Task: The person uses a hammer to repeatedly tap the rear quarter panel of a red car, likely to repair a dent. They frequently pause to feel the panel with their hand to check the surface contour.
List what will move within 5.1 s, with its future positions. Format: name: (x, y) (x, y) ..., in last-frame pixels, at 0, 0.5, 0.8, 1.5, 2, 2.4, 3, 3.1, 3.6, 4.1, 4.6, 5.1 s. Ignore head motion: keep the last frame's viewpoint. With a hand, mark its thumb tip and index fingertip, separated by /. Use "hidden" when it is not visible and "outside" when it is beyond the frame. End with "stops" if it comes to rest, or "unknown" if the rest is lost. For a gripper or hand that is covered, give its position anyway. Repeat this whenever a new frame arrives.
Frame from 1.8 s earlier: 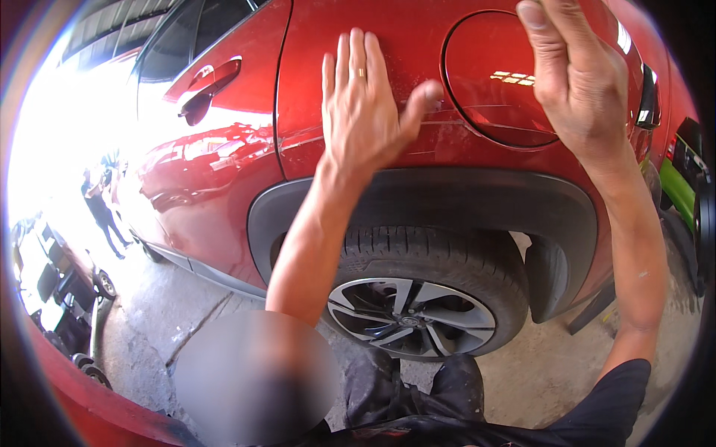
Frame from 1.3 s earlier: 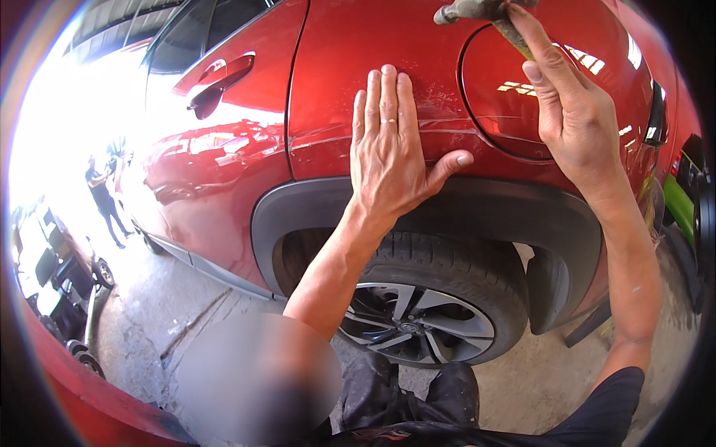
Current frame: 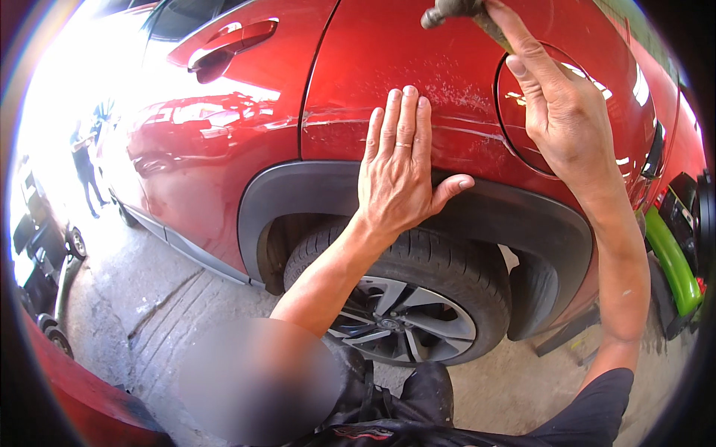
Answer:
metal body hammer with yellow handle: (479, 13) (504, 23) (509, 26) (506, 37) (481, 73) (513, 51) (530, 73) (492, 96) (519, 97) (527, 81) (535, 70) (515, 60)
right hand: (520, 74)/(495, 22) (516, 68)/outside (520, 70)/outside (541, 96)/(527, 48) (534, 122)/(511, 75) (538, 122)/(516, 74) (541, 133)/(524, 87) (540, 147)/(509, 113) (537, 145)/(517, 107) (534, 138)/(517, 96) (542, 131)/(528, 88) (533, 128)/(507, 87)

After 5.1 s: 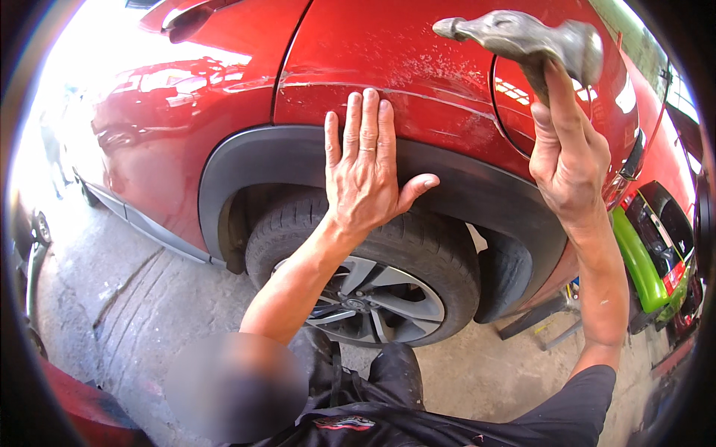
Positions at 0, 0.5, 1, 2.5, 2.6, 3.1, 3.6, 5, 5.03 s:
metal body hammer with yellow handle: (526, 45) (592, 162) (579, 211) (544, 67) (565, 82) (573, 74) (564, 68) (587, 88) (571, 84)
left hand: (436, 180)/(385, 103) (460, 172)/(409, 88) (511, 33)/outside (459, 136)/(411, 50) (461, 137)/(415, 51) (458, 138)/(413, 51) (453, 135)/(403, 50) (445, 143)/(389, 60) (444, 143)/(388, 60)
right hand: (530, 114)/(517, 68) (586, 171)/(606, 144) (574, 215)/(590, 189) (549, 128)/(554, 84) (550, 131)/(562, 94) (556, 127)/(579, 92) (549, 128)/(561, 91) (557, 128)/(575, 91) (548, 132)/(557, 92)

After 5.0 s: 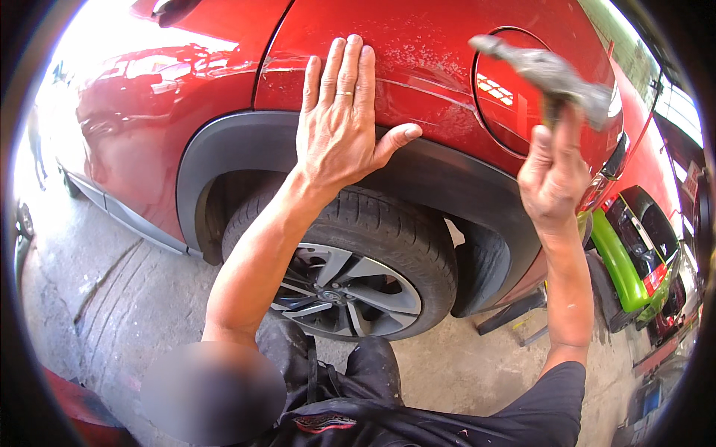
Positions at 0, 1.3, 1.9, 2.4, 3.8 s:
metal body hammer with yellow handle: (550, 78) (484, 50) (432, 67) (470, 72) (476, 60)
left hand: (420, 133)/(369, 50) (396, 145)/(337, 76) (385, 146)/(318, 84) (372, 159)/(314, 100) unknown
right hand: (526, 124)/(535, 85) (483, 112)/(466, 67) (479, 117)/(459, 72) (478, 119)/(462, 77) (513, 111)/(513, 61)

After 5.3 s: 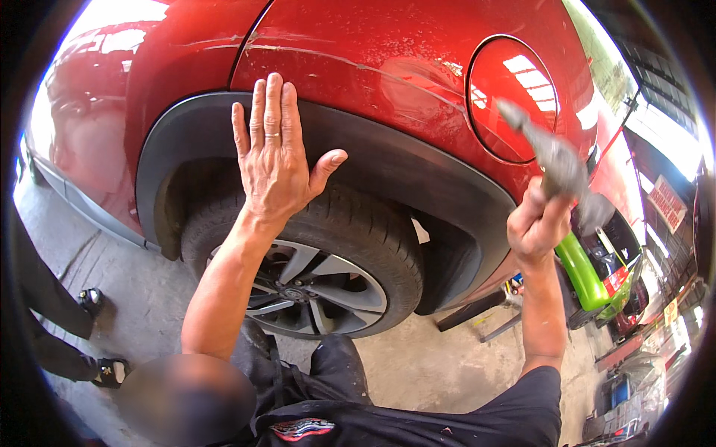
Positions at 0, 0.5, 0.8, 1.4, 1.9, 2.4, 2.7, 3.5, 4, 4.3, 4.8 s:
metal body hammer with yellow handle: (558, 165) (528, 175) (529, 169) (538, 164) (537, 165) (521, 157) (535, 161) (493, 148) (461, 127) (470, 131) (452, 126)
right hand: (529, 180)/(537, 159) (508, 199)/(511, 183) (508, 196)/(506, 178) (513, 184)/(516, 168) (506, 188)/(515, 168) (501, 190)/(512, 167) (508, 191)/(518, 168) (488, 185)/(482, 161) (470, 168)/(460, 142) (468, 165)/(458, 140) (462, 175)/(448, 141)

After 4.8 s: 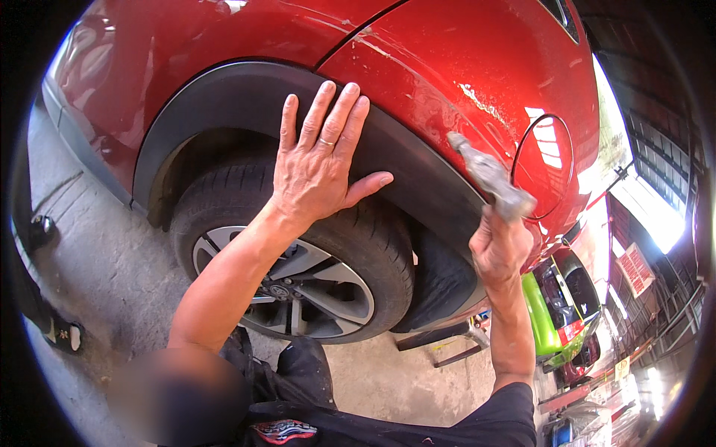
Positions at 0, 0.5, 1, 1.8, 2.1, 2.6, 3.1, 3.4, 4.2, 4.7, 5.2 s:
metal body hammer with yellow handle: (492, 180) (490, 159) (492, 142) (501, 149) (494, 149) (538, 216) (554, 239) (487, 307) (458, 316) (514, 250) (505, 229)
right hand: (486, 221)/(489, 194) (498, 205)/(497, 184) (497, 194)/(499, 168) (499, 186)/(505, 168) (493, 189)/(506, 162) (507, 219)/(524, 201) (524, 256)/(558, 254) (454, 323)/(490, 313) (434, 334)/(461, 322) (489, 270)/(517, 261) (489, 259)/(509, 249)

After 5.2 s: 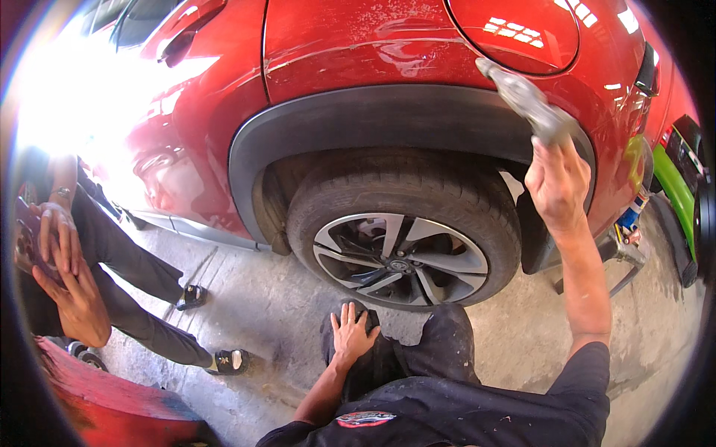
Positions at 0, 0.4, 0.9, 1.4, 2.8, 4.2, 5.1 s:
metal body hammer with yellow handle: (526, 102) (525, 105) (514, 107) (509, 114) (547, 116) outside outside
right hand: (539, 146)/(538, 121) (539, 151)/(531, 116) (533, 150)/(527, 124) (524, 154)/(517, 124) (546, 155)/(550, 131) (511, 37)/outside (514, 40)/outside

